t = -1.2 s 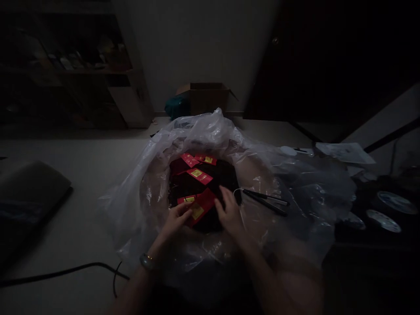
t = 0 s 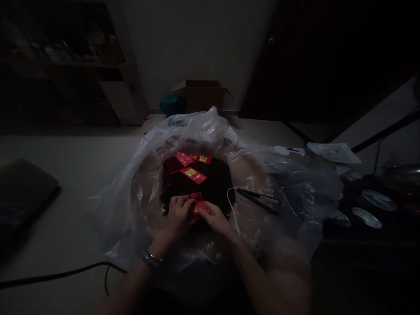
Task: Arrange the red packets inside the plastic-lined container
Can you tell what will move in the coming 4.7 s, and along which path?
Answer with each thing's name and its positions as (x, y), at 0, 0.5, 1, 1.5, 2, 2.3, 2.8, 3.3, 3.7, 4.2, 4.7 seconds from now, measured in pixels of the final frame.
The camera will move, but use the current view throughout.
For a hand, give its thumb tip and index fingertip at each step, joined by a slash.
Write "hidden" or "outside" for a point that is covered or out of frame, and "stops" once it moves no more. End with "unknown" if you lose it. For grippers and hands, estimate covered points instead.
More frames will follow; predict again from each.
red packet with gold label: (197, 209) (191, 213) (178, 205) (182, 211) (183, 212) (184, 210) (187, 209) (190, 209) (190, 208) (192, 202) (187, 203)
red packet with gold label: (194, 175) (194, 175) (195, 172) (197, 166) stops
red packet with gold label: (191, 197) (191, 197) (188, 190) (219, 181) stops
left hand: (194, 214)/(195, 201) (190, 214)/(192, 206) (185, 208)/(174, 199) (188, 213)/(179, 202) (189, 214)/(182, 202) (187, 213)/(186, 204) (189, 215)/(190, 203) (188, 216)/(191, 203) (188, 217)/(190, 201) (189, 210)/(192, 193) (187, 210)/(188, 196)
right hand: (196, 209)/(193, 206) (198, 207)/(188, 210) (197, 190)/(190, 185) (197, 228)/(192, 202) (205, 216)/(200, 208) (185, 209)/(187, 213) (190, 206)/(189, 208) (186, 210)/(185, 211) (189, 197)/(187, 209) (193, 189)/(187, 202) (207, 186)/(196, 194)

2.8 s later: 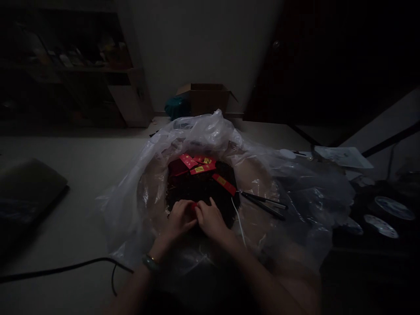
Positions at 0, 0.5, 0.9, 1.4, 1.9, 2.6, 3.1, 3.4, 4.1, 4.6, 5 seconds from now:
left hand: (194, 217)/(194, 205) (193, 218)/(196, 205) (192, 219)/(195, 203) (194, 212)/(197, 195) (192, 213)/(193, 198) (192, 212)/(193, 202) (193, 213)/(192, 202) (194, 212)/(192, 201) (193, 211)/(191, 200) (192, 211)/(191, 199) (191, 209)/(188, 197)
right hand: (195, 209)/(193, 210) (190, 212)/(189, 213) (194, 199)/(192, 211) (198, 191)/(192, 204) (213, 188)/(201, 197) (194, 207)/(194, 199) (202, 203)/(202, 198) (210, 235)/(200, 212) (205, 206)/(198, 195) (194, 206)/(190, 186) (194, 203)/(193, 193)

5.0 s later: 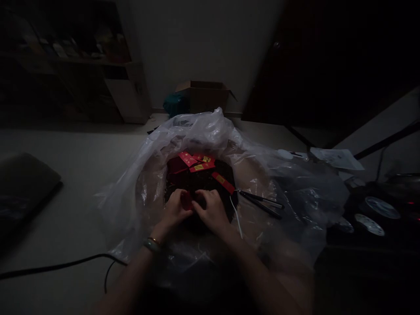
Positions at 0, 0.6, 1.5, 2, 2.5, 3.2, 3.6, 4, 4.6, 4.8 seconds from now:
red packet with gold label: (187, 202) (192, 203) (189, 205) (183, 204) (181, 206) (187, 210) stops
black corded heat sealer: (261, 202) (261, 202) (261, 202) (260, 205) (266, 202) (221, 216) (217, 215) (209, 198) stops
left hand: (190, 207)/(188, 195) (198, 212)/(196, 202) (197, 206)/(193, 202) (189, 196)/(187, 194) (189, 194)/(188, 194) (196, 198)/(195, 199) (195, 198)/(194, 199) (197, 202)/(195, 201) (201, 211)/(197, 205) (200, 210)/(197, 205)
right hand: (193, 201)/(193, 191) (195, 199)/(193, 192) (217, 190)/(216, 183) (261, 207)/(260, 200) (273, 212)/(273, 201) (226, 218)/(214, 207) (219, 219)/(211, 206) (206, 201)/(206, 192) (201, 196)/(204, 198) (201, 195)/(203, 198)

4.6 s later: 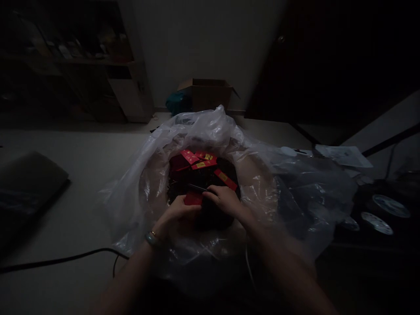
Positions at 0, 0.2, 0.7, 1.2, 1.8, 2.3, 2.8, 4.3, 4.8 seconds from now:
red packet with gold label: (192, 206) (192, 204) (192, 198) (186, 188) (183, 160) (179, 163) stops
black corded heat sealer: (207, 192) (208, 193) (210, 191) (222, 191) (223, 191) (224, 202) (223, 213) (232, 206) (238, 209)
red packet with gold label: hidden hidden hidden hidden hidden hidden hidden (175, 183) (206, 203)
stack of red packets: hidden hidden hidden hidden hidden (183, 170) (182, 169) (186, 188) (177, 187)
left hand: (202, 208)/(199, 202) (202, 206)/(199, 202) (202, 201)/(197, 198) (195, 184)/(193, 183) (190, 150)/(189, 147) (183, 188)/(183, 186) (182, 175)/(180, 168) (177, 185)/(176, 181) (207, 203)/(206, 204)
right hand: (202, 193)/(205, 195) (203, 192)/(205, 195) (205, 188)/(205, 191) (221, 189)/(218, 190) (224, 191)/(219, 193) (220, 203)/(221, 199) (217, 219)/(220, 209) (228, 215)/(221, 202) unknown

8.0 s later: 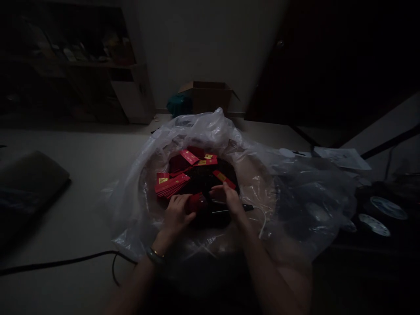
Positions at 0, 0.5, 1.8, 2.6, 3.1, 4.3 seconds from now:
black corded heat sealer: (232, 207) (232, 207) (232, 207) (232, 207) (232, 207) (232, 194)
left hand: (191, 210)/(193, 196) (189, 207)/(189, 196) (191, 210)/(192, 194) (200, 215)/(197, 205) (202, 216)/(199, 211) (202, 207)/(199, 209)
right hand: (220, 182)/(208, 190) (194, 216)/(190, 198) (198, 199)/(191, 186) (202, 193)/(202, 178) (200, 195)/(199, 177) (227, 197)/(225, 189)

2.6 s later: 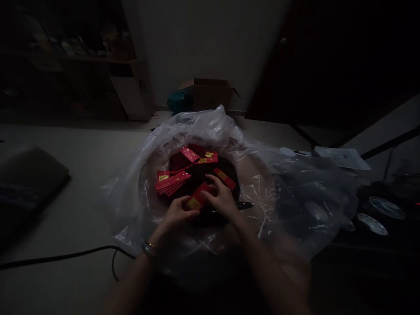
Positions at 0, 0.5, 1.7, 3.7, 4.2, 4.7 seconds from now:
black corded heat sealer: (238, 206) (238, 206) (234, 192) (216, 207) (217, 210) (218, 206)
red packet with gold label: (198, 199) (199, 200) (195, 201) hidden (197, 152) (197, 152)
right hand: (203, 191)/(203, 176) (201, 193)/(200, 174) (228, 195)/(226, 187) (214, 217)/(213, 203) (217, 217)/(216, 205) (219, 213)/(218, 200)

